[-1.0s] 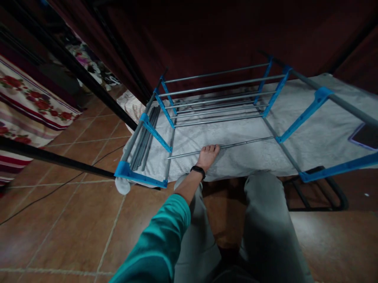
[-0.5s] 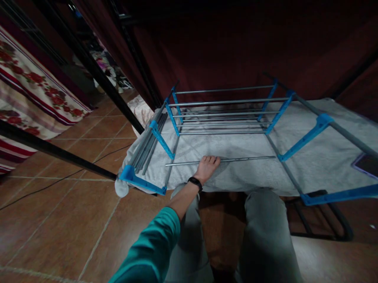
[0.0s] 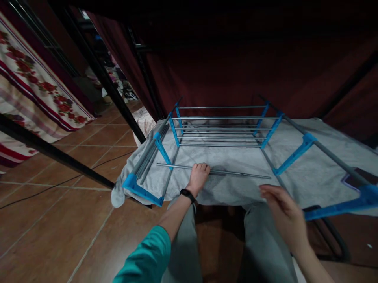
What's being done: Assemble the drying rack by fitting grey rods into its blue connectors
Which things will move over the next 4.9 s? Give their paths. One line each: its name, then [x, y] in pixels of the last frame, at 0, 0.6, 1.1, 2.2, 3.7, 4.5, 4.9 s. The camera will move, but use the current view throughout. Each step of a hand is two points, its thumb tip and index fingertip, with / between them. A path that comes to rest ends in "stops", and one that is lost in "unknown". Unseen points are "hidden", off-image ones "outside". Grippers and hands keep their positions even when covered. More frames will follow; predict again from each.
grey metal rod: [211, 171] [215, 169] [217, 167] [216, 173] [214, 171] [215, 166] [208, 155]
left hand: [208, 171]/[208, 171] [203, 171]/[208, 169] [185, 165]/[183, 162] [175, 172]/[167, 174] [194, 172]/[193, 171] [211, 163]/[207, 164] [221, 158]/[218, 157]
right hand: [263, 197]/[261, 191] [266, 169]/[266, 169] [273, 170]/[272, 175] [267, 173]/[273, 174] [265, 174]/[271, 175] [264, 178]/[267, 178] [255, 177]/[258, 177]

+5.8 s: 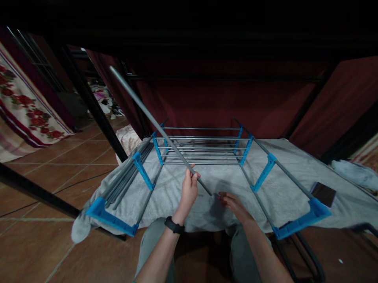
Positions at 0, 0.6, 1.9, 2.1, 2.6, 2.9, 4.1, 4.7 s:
grey metal rod: [174, 147] [212, 167] [197, 190] [196, 191] [201, 195] stops
left hand: [195, 174]/[195, 167] [177, 187]/[185, 175] [177, 195]/[185, 189] [176, 195]/[184, 191] [176, 200]/[180, 198] [177, 200]/[181, 197] [178, 196]/[179, 196] [178, 196]/[180, 195]
right hand: [223, 197]/[220, 195] [229, 193]/[226, 190] [238, 187]/[238, 187] [237, 188]/[239, 189] stops

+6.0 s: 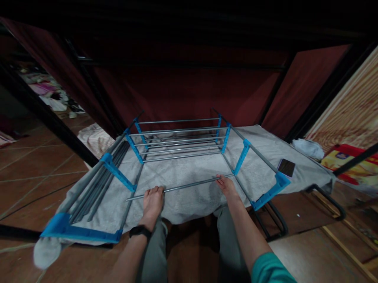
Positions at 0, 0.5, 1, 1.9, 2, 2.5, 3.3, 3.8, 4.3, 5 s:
left hand: [161, 193]/[164, 192] [160, 192]/[160, 192] [159, 191]/[158, 186] [151, 192]/[150, 191] [151, 192]/[150, 192] [152, 192]/[151, 192] [152, 192]/[151, 191] [152, 192]/[151, 191] [152, 192]/[151, 191] [147, 192]/[146, 193]

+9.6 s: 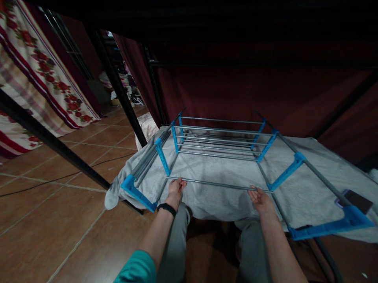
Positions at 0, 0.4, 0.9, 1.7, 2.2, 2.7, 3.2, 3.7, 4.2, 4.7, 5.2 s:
grey metal rod: [216, 184] [215, 184] [215, 183] [212, 182] [213, 181] [215, 181] [213, 176] [211, 173] [200, 166] [191, 160] [188, 155]
left hand: [182, 179]/[180, 180] [182, 179]/[180, 180] [182, 178]/[180, 179] [181, 179]/[180, 178] [182, 177]/[181, 176] [188, 175]/[186, 174] [194, 170]/[193, 170] [201, 167]/[198, 165] [199, 164]/[194, 159] [207, 168]/[202, 162] [210, 170]/[207, 164]
right hand: [256, 190]/[257, 189] [256, 191]/[257, 189] [255, 190]/[256, 188] [256, 187]/[256, 186] [257, 187]/[257, 185] [256, 190]/[257, 188] [256, 190]/[256, 188] [256, 191]/[256, 188] [248, 189]/[249, 188] [238, 188]/[236, 186] [233, 190]/[230, 190]

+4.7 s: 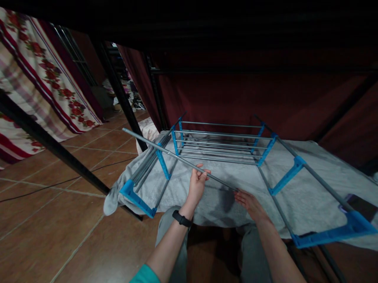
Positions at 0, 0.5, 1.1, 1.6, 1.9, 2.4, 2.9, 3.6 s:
grey metal rod: [191, 164] [188, 159] [190, 149] [195, 126] [216, 131] [212, 169] [211, 176] [212, 179]
left hand: [206, 173]/[202, 167] [210, 174]/[206, 169] [217, 182]/[215, 174] [204, 179]/[205, 169] [193, 179]/[197, 171] [181, 189]/[189, 178] [183, 187]/[189, 181] [177, 188]/[175, 187]
right hand: [239, 193]/[237, 191] [233, 195]/[230, 194] [223, 198]/[222, 197] [233, 186]/[230, 184] [237, 172]/[235, 169] [247, 162]/[246, 159] [253, 163]/[252, 164] [256, 168]/[257, 169]

